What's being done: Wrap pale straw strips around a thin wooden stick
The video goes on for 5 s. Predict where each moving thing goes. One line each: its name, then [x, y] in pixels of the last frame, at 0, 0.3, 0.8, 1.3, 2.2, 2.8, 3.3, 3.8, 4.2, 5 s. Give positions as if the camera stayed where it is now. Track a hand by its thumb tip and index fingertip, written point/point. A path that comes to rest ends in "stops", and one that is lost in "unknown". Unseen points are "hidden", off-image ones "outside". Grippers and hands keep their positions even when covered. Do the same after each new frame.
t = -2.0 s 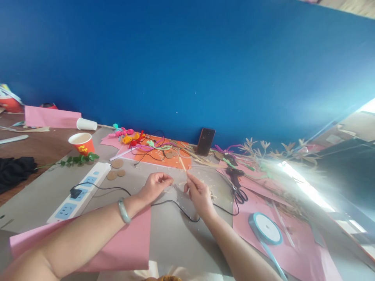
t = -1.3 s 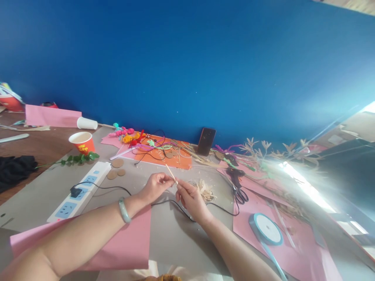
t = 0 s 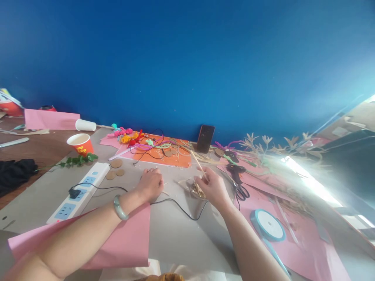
thin wooden stick: [204, 174] [187, 186] [194, 183] [177, 186] [184, 188] [179, 189] [181, 191] [197, 184] [179, 189] [199, 183]
pale straw strip: [194, 182] [175, 186] [178, 183] [176, 183] [177, 184] [175, 184] [178, 183] [181, 179] [178, 182] [181, 180]
left hand: [162, 182]/[162, 186] [174, 186]/[173, 187] [176, 186]/[174, 187] [174, 180]/[171, 185] [176, 183]/[173, 185] [174, 181]/[171, 184] [176, 184]/[174, 186] [173, 180]/[170, 182] [176, 183]/[174, 185] [174, 180]/[170, 182]
right hand: [196, 178]/[196, 171] [177, 186]/[177, 186] [184, 178]/[187, 184] [178, 183]/[174, 189] [181, 180]/[185, 192] [175, 183]/[177, 192] [178, 182]/[181, 194] [193, 172]/[193, 182] [176, 182]/[175, 194] [195, 172]/[196, 184]

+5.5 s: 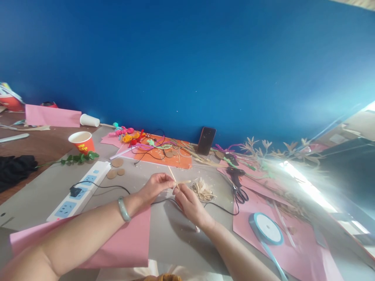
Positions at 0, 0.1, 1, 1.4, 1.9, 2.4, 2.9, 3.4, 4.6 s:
thin wooden stick: [180, 190] [180, 191] [197, 185] [209, 179] [213, 174] [190, 187] [213, 167] hidden [191, 182]
pale straw strip: [182, 183] [182, 184] [181, 186] [199, 184] hidden hidden hidden hidden hidden
pale straw strip: hidden hidden hidden hidden [202, 168] [175, 191] [202, 167] hidden hidden
left hand: [176, 183]/[174, 184] [177, 185]/[175, 186] [175, 183]/[173, 185] [163, 177]/[159, 175] [162, 176]/[161, 181] [177, 181]/[172, 187] [173, 178]/[169, 183] [172, 179]/[168, 180] [174, 178]/[171, 179]
right hand: [175, 187]/[178, 197] [178, 184]/[178, 199] [188, 181]/[189, 187] [202, 180]/[208, 187] [205, 176]/[207, 181] [179, 187]/[182, 191] [208, 170]/[206, 171] unknown

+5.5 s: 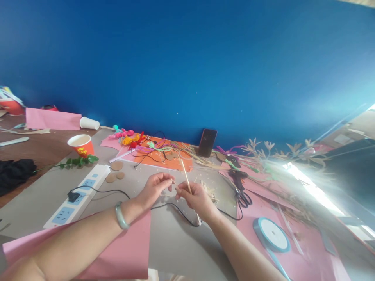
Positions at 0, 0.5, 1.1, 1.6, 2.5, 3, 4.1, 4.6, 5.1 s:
thin wooden stick: [189, 188] [188, 190] [192, 188] [195, 187] [180, 190] [181, 191] [180, 190] [190, 190] [180, 191]
left hand: [173, 180]/[175, 181] [176, 187]/[174, 190] [178, 190]/[176, 189] [178, 188]/[174, 191] [176, 185]/[175, 190] [178, 187]/[176, 191] [178, 188]/[175, 193] [175, 183]/[172, 187] [177, 187]/[175, 191]
right hand: [176, 187]/[177, 193] [174, 190]/[178, 195] [179, 186]/[182, 190] [183, 182]/[187, 189] [177, 185]/[180, 195] [176, 185]/[175, 199] [177, 186]/[175, 200] [187, 178]/[189, 193] [175, 187]/[174, 199]

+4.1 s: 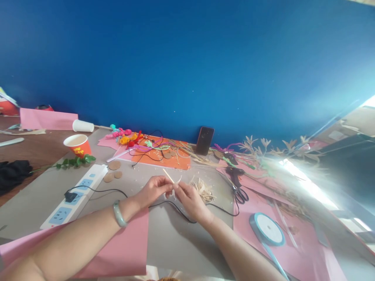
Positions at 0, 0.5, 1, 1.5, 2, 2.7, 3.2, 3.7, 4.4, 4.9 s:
thin wooden stick: [178, 188] [187, 187] [178, 189] [184, 188] [178, 188] [189, 188] [189, 187] [192, 187] [190, 186] [176, 186]
left hand: [175, 186]/[173, 191] [172, 181]/[170, 185] [175, 185]/[172, 189] [172, 181]/[169, 185] [174, 184]/[172, 189] [171, 186]/[169, 190] [174, 185]/[170, 189] [170, 182]/[168, 185] [170, 179]/[168, 185] [174, 183]/[171, 188]
right hand: [174, 183]/[173, 197] [184, 176]/[186, 191] [172, 185]/[171, 197] [182, 177]/[185, 194] [173, 183]/[174, 196] [178, 180]/[181, 191] [179, 180]/[182, 189] [183, 176]/[186, 184] [188, 175]/[183, 179] [173, 185]/[175, 191]

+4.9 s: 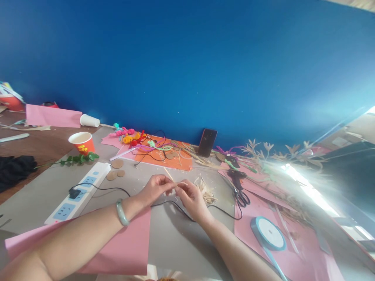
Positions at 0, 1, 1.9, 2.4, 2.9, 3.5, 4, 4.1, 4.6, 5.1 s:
thin wooden stick: [179, 187] [182, 191] [196, 185] [180, 188] [180, 189] [197, 185] [180, 189] [180, 189] [187, 190] [183, 187]
right hand: [176, 186]/[177, 192] [181, 184]/[186, 191] [192, 177]/[193, 185] [178, 185]/[180, 191] [178, 184]/[181, 194] [193, 175]/[194, 184] [175, 186]/[180, 193] [176, 185]/[181, 194] [185, 182]/[190, 190] [178, 185]/[183, 190]

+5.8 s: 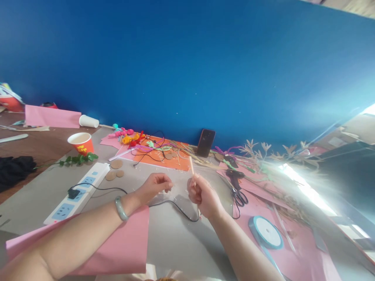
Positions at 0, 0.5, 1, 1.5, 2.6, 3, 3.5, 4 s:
thin wooden stick: [195, 185] [198, 180] [207, 179] [186, 190] [188, 187] [187, 187] [191, 187] [192, 186]
pale straw strip: hidden hidden [198, 182] [176, 191] [178, 183] [176, 189] [177, 191] [178, 183]
left hand: [174, 185]/[170, 187] [170, 182]/[169, 185] [163, 191]/[164, 195] [175, 189]/[173, 190] [175, 187]/[173, 189] [175, 189]/[173, 191] [175, 189]/[173, 191] [174, 185]/[170, 188]
right hand: [192, 174]/[192, 186] [190, 179]/[192, 185] [203, 182]/[201, 178] [177, 190]/[177, 196] [177, 185]/[178, 190] [178, 185]/[179, 191] [182, 185]/[183, 189] [184, 181]/[185, 186]

